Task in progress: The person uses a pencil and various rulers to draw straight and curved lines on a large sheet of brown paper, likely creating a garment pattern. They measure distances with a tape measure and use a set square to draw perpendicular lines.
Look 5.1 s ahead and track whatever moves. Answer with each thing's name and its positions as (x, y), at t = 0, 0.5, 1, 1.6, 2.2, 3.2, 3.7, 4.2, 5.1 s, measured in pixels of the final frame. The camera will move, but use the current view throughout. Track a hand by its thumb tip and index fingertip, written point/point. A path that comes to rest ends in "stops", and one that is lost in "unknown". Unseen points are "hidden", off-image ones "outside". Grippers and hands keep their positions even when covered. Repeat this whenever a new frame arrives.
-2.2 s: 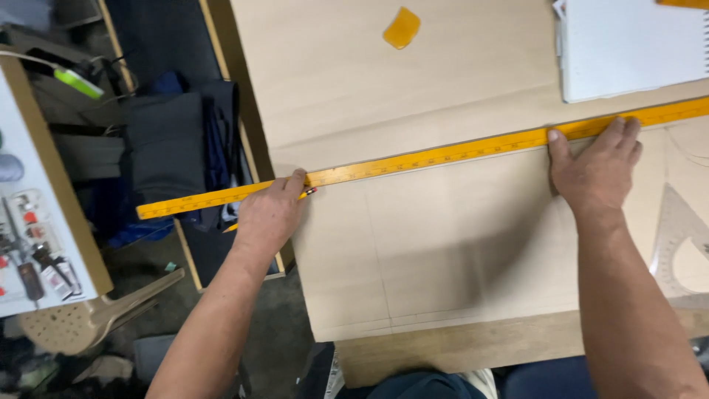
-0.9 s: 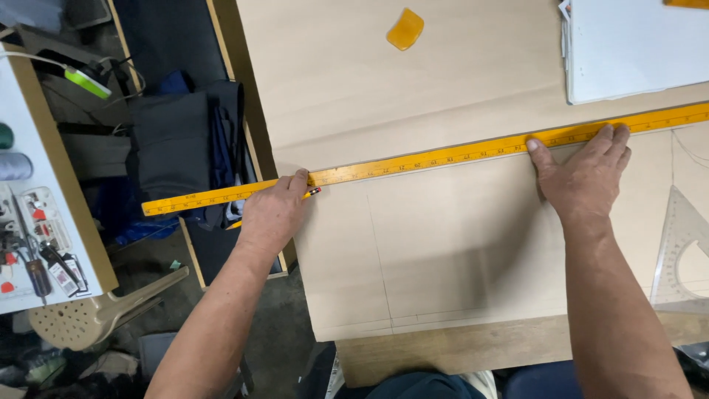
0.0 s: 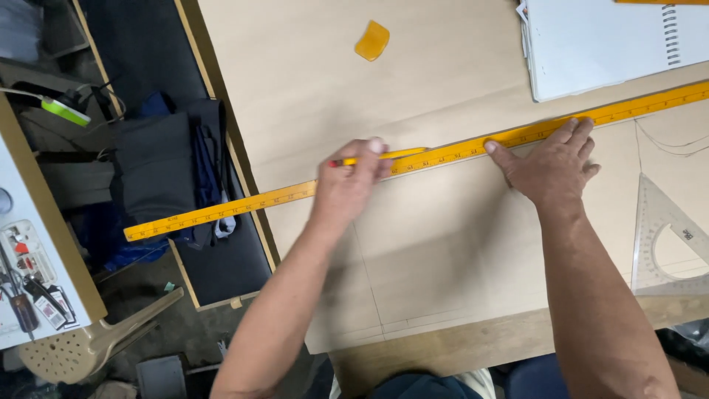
long yellow yardstick: (465, 150) (471, 152) (460, 151) (417, 164) outside (471, 43) stops
yellow pencil: (380, 156) (425, 154) (247, 233) (259, 213) (342, 88) (534, 316) (492, 345) (533, 347) outside
curved metal ruler: hidden hidden hidden outside outside outside outside outside (435, 261)
left hand: (374, 142)/(386, 153) (425, 152)/(436, 156) (264, 215)/(268, 184) (292, 205)/(287, 186) (348, 92)/(344, 80) (562, 303)/(561, 272) (497, 335)/(475, 309) (563, 327)/(557, 302) (422, 395)/outside
right hand: (486, 143)/(579, 122) (484, 144)/(575, 124) (486, 146)/(581, 125) (537, 237)/(583, 214) (683, 281)/outside outside outside outside (514, 257)/(499, 213)

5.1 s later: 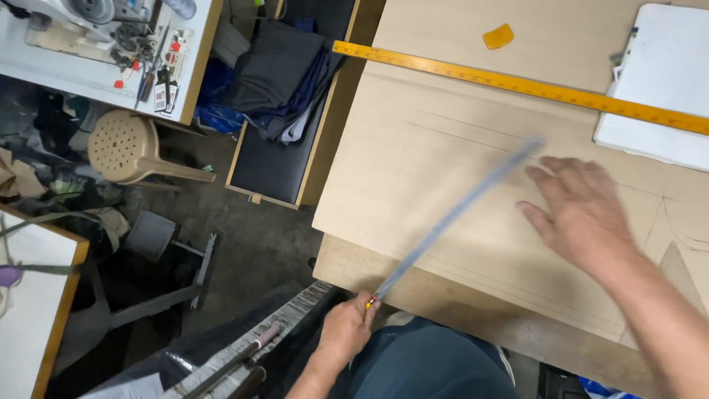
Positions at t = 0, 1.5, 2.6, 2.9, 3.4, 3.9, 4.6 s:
yellow pencil: (368, 307) (331, 309) (326, 311) (327, 311) (337, 214) (380, 137) (359, 201)
curved metal ruler: (449, 218) (389, 180) (387, 183) (388, 182) (386, 193) stops
left hand: (378, 304)/(369, 307) (340, 303)/(336, 318) (335, 304)/(335, 311) (334, 305)/(331, 316) (310, 200)/(336, 201) (376, 134)/(382, 132) (359, 202)/(366, 198)
right hand: (521, 209)/(529, 171) (386, 184)/(415, 132) stops

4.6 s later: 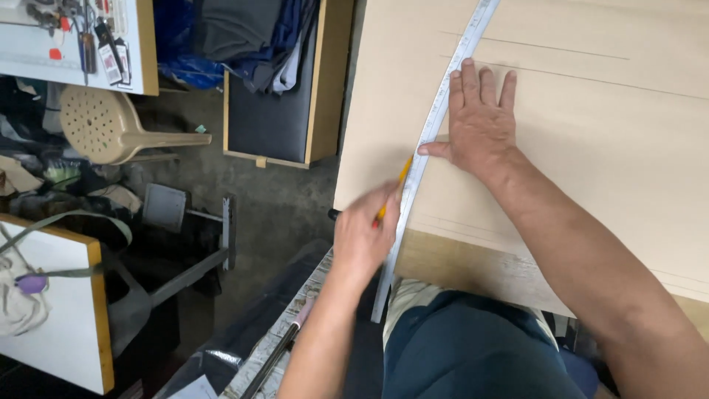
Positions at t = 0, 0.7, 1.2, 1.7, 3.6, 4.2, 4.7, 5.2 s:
yellow pencil: (394, 191) (381, 322) (378, 90) outside outside outside (599, 91) (580, 66)
curved metal ruler: (422, 153) (443, 193) outside outside outside stops
yellow and white tape measure: hidden hidden hidden hidden outside outside (527, 91) (516, 64)
left hand: (395, 195)/(403, 183) (391, 310)/(386, 312) (392, 86)/(378, 92) outside (621, 257)/(627, 243) outside (454, 85)/(446, 80) (477, 89)/(465, 58)
right hand: (417, 151)/(457, 71) (486, 212)/(518, 164) (545, 270)/(575, 239) (560, 251)/(577, 237) outside outside (582, 97)/(584, 135) (575, 73)/(565, 98)

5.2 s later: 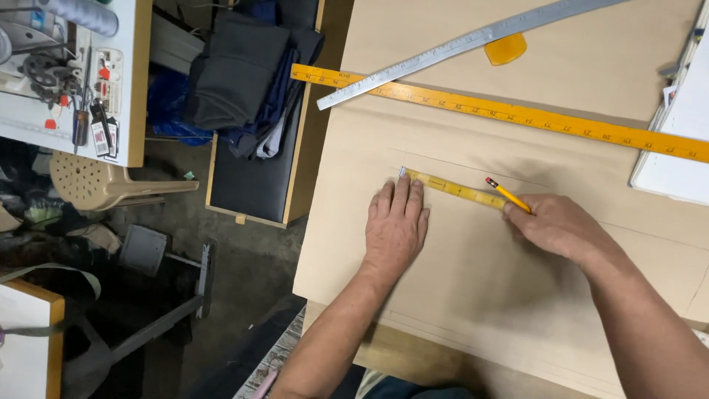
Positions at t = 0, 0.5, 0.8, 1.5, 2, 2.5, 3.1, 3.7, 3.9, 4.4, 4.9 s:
yellow pencil: (514, 199) (543, 179) (482, 190) (533, 221) (562, 227) (598, 234) (610, 234) (597, 232) (636, 237) (616, 289) outside
yellow and white tape measure: (460, 191) (461, 190) (545, 220) (502, 209) (525, 207) (637, 245) (641, 243) (638, 243) (673, 332) outside outside
left hand: (427, 208)/(416, 181) (426, 208)/(418, 181) (426, 208)/(420, 180) (448, 221)/(441, 192) (456, 217)/(450, 188) (457, 217)/(452, 189) (458, 217)/(453, 188) (456, 216)/(451, 187) (455, 217)/(451, 188) (475, 250)/(479, 224) (564, 375)/(580, 353)
right hand: (509, 206)/(504, 223) (536, 164)/(502, 180) (469, 182)/(453, 176) (523, 213)/(521, 194) (552, 205)/(555, 252) (589, 224)/(576, 199) (582, 221)/(572, 209) (569, 221)/(559, 212) (614, 218)/(603, 199) (624, 293)/(632, 270) outside

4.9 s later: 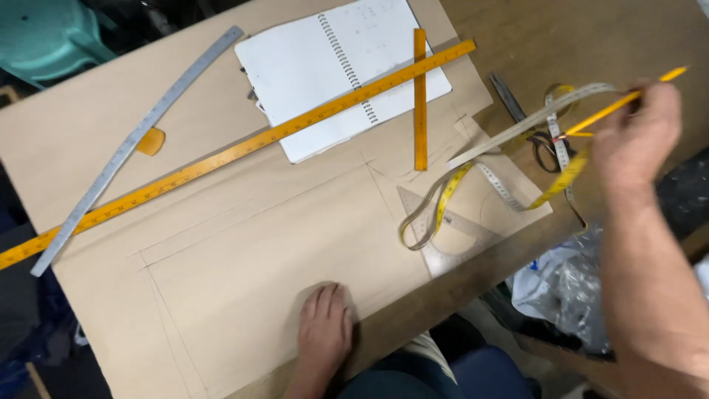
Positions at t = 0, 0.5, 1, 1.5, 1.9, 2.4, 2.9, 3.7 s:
yellow pencil: (623, 102) (449, 258) (440, 251) (269, 320) (234, 267) (251, 275) (266, 282) (239, 223)
short orange ruler: (420, 100) (424, 95) (316, 232) (292, 244) (272, 240) (271, 239) (302, 233) (305, 196)
yellow and white tape measure: (487, 166) (468, 177) (453, 185) stops
left hand: (347, 311)/(342, 287) (410, 160)/(411, 160) (338, 309)/(336, 318) (277, 329)/(279, 316) (241, 273)/(237, 258) (257, 262)/(264, 288) (289, 315)/(281, 295) (248, 258)/(248, 237)
right hand: (630, 109)/(631, 87) (431, 279)/(438, 235) (432, 251)/(425, 234) (312, 274)/(293, 232) (284, 264)/(266, 214) (286, 261)/(264, 213) (295, 256)/(328, 209) (303, 199)/(355, 174)

